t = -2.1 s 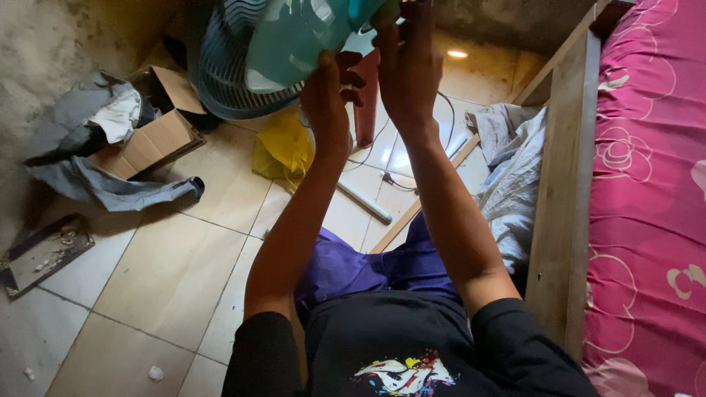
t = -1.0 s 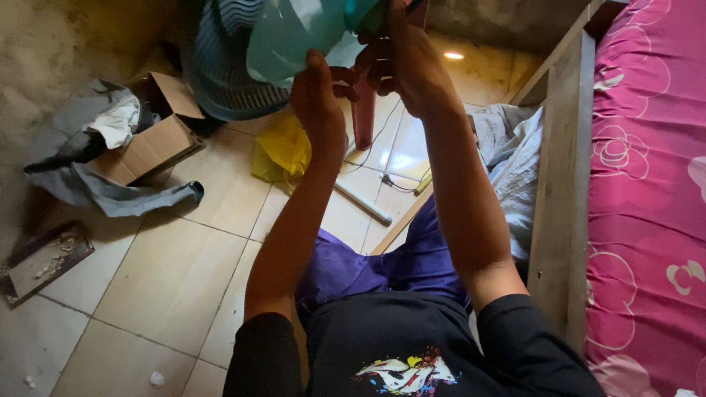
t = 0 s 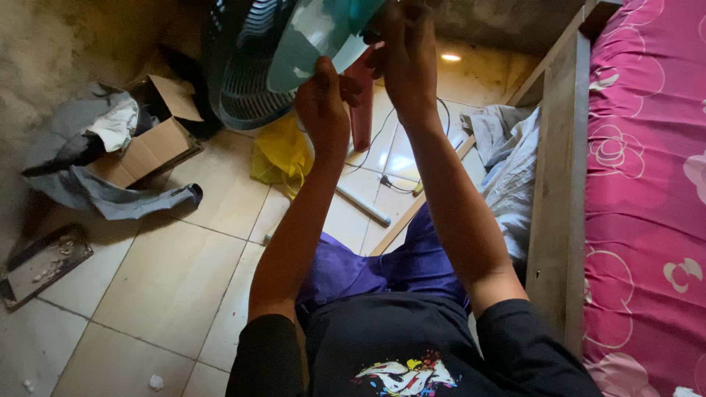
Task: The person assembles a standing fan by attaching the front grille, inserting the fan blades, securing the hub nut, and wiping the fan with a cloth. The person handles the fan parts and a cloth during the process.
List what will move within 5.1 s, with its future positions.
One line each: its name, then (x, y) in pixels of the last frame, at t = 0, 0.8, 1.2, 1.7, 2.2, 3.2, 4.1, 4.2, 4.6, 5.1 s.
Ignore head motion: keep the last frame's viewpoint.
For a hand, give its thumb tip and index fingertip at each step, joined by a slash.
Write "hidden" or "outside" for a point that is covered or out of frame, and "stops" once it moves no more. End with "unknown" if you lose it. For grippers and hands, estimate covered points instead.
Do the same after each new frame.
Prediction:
teal plastic fan blades: (320, 35) (315, 33) (323, 36) (321, 34) (328, 36) (345, 32) (343, 34) (337, 36) outside outside
left hand: (324, 64)/(348, 87) (323, 65)/(337, 88) (323, 65)/(340, 88) (324, 62)/(340, 88) (328, 73)/(341, 90) (344, 67)/(344, 64) (334, 73)/(344, 94) (330, 74)/(344, 96) (369, 92)/(368, 87) (474, 52)/(468, 33)
right hand: (394, 14)/(392, 8) (368, 33)/(379, 7) (375, 19)/outside (379, 15)/(381, 0) (374, 35)/(369, 20) (409, 7)/(387, 12) (395, 19)/(395, 16) (391, 24)/(391, 24) (426, 49)/(422, 51) (506, 2)/(504, 14)

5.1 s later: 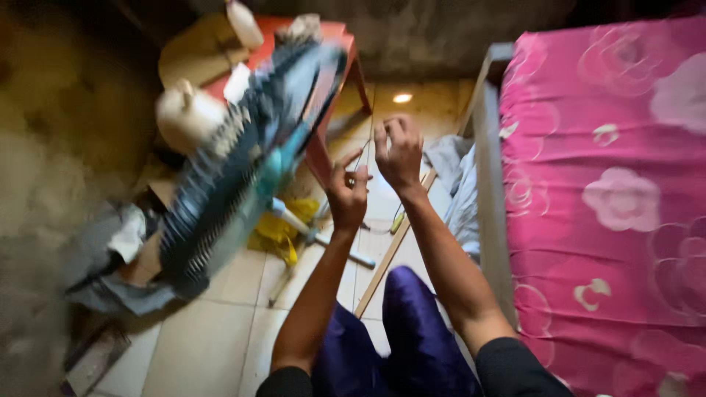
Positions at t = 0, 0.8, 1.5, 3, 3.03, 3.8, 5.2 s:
brown patterned cloth: (300, 29) (300, 29) (300, 29) (300, 29) (300, 29) (300, 29) outside
left hand: (364, 166)/(358, 151) (413, 75)/(406, 57) (368, 33)/(353, 26) (293, 77)/(281, 77) (290, 78)/(279, 78) (290, 79)/(277, 85) outside
right hand: (378, 126)/(383, 130) (473, 18)/(485, 36) outside (312, 94)/(301, 76) (313, 97)/(300, 78) (313, 102)/(306, 94) outside

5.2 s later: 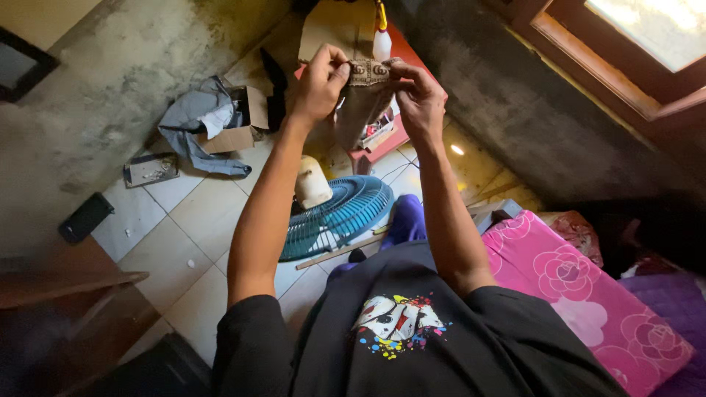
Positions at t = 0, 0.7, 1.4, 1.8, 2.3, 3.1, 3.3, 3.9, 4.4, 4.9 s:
brown patterned cloth: (364, 97) (309, 135) (228, 158) (186, 170) (184, 192) (199, 199) (192, 204) (155, 210) (171, 222) (215, 222)
left hand: (348, 67)/(345, 63) (301, 138)/(305, 127) (218, 168)/(190, 149) (156, 188)/(132, 160) (144, 174)/(155, 171) (171, 197)/(172, 184) (173, 212)/(166, 188) (132, 208)/(127, 198) (148, 220)/(150, 206) (193, 215)/(194, 212)
right hand: (400, 88)/(395, 67) (325, 112)/(315, 104) (253, 156)/(243, 139) (225, 159)/(207, 132) (198, 167)/(184, 148) (191, 173)/(188, 165) (200, 177)/(191, 165) (159, 212)/(160, 195) (170, 232)/(178, 199) (224, 228)/(223, 214)

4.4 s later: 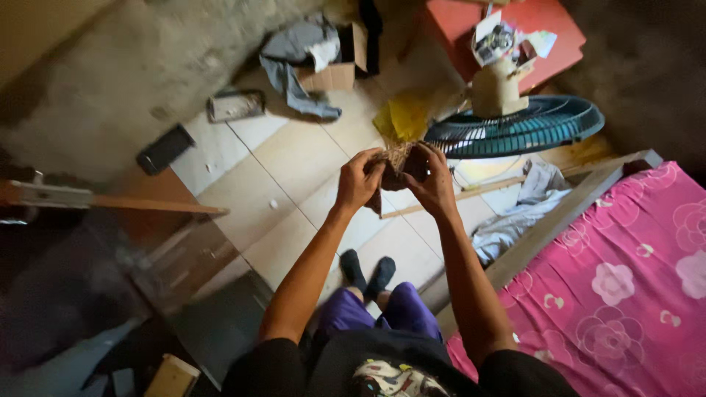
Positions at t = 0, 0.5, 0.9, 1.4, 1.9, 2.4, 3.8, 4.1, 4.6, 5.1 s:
teal plastic fan blades: (513, 132) (513, 132) (513, 132) (513, 132) (513, 132) (471, 110) (481, 113) (472, 113) (479, 115) (477, 120)
brown patterned cloth: (395, 168) (417, 173) (443, 181) (459, 169) (461, 154) (473, 148) (488, 132) (483, 131) (474, 141) (465, 152)
left hand: (383, 163)/(380, 150) (416, 162)/(407, 161) (441, 163)/(439, 158) (447, 158)/(446, 150) (437, 156)/(428, 134) (447, 138)/(448, 132) (447, 148)/(448, 135) (449, 148)/(452, 131) (449, 143)/(454, 132) (440, 148)/(454, 138)
right hand: (401, 177)/(416, 143) (427, 180)/(429, 166) (462, 173)/(453, 169) (488, 166)/(480, 153) (467, 165)/(482, 159) (455, 153)/(476, 135) (462, 137)/(478, 126) (467, 139)/(487, 127) (476, 134)/(488, 128) (475, 137)/(489, 134)

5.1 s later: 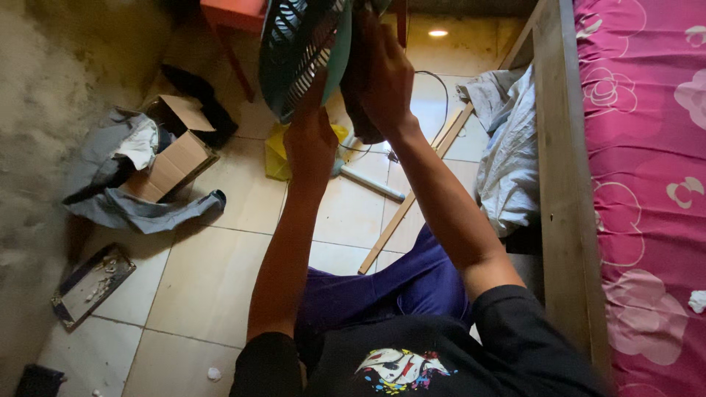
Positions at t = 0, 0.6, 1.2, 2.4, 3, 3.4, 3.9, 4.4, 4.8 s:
teal plastic fan blades: (340, 46) (339, 49) (334, 49) (307, 39) (311, 45) (322, 41) (313, 44) (330, 26) (336, 24)
brown patterned cloth: (357, 83) (351, 53) (362, 42) (349, 59) (353, 80) (331, 116) (349, 39) (338, 64) (348, 85)
left hand: (321, 108)/(321, 72) (329, 126)/(333, 85) (333, 124)/(326, 95) (298, 85)/(303, 85) (295, 83)/(300, 79) (293, 96)/(295, 91) (312, 103)/(305, 88) (321, 105)/(302, 81) (312, 100)/(308, 90)
right hand: (351, 52)/(362, 19) (338, 88)/(336, 71) (335, 112)/(332, 98) (333, 87)/(336, 59) (375, 49)/(359, 22) (352, 79)/(335, 70) (335, 79)/(335, 46) (330, 86)/(324, 66) (358, 69)/(355, 52)

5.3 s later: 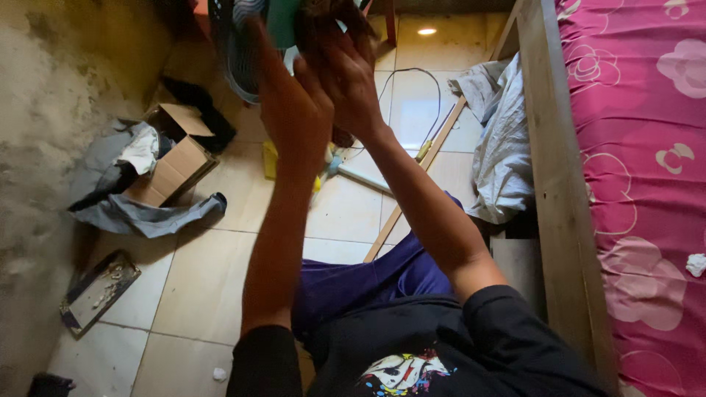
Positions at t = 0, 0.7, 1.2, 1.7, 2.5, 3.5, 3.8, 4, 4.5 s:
teal plastic fan blades: (282, 24) (284, 25) (294, 31) (297, 31) (303, 32) (300, 44) (296, 45) (293, 45) (284, 43)
brown patterned cloth: (329, 22) (310, 31) (316, 42) (328, 11) (342, 73) (358, 67) (346, 35) (350, 82) (335, 50)
left hand: (302, 63)/(260, 31) (299, 69)/(287, 49) (299, 87)/(296, 73) (290, 82)/(292, 84) (295, 98)/(290, 83) (284, 103)/(284, 98) (288, 107)/(286, 102) (309, 104)/(288, 92) (352, 104)/(311, 72)
right hand: (314, 63)/(313, 28) (316, 52)/(316, 22) (316, 17)/outside (328, 35)/(320, 3) (330, 1)/outside (361, 3)/outside (351, 14)/outside (352, 13)/outside (338, 36)/(345, 12)

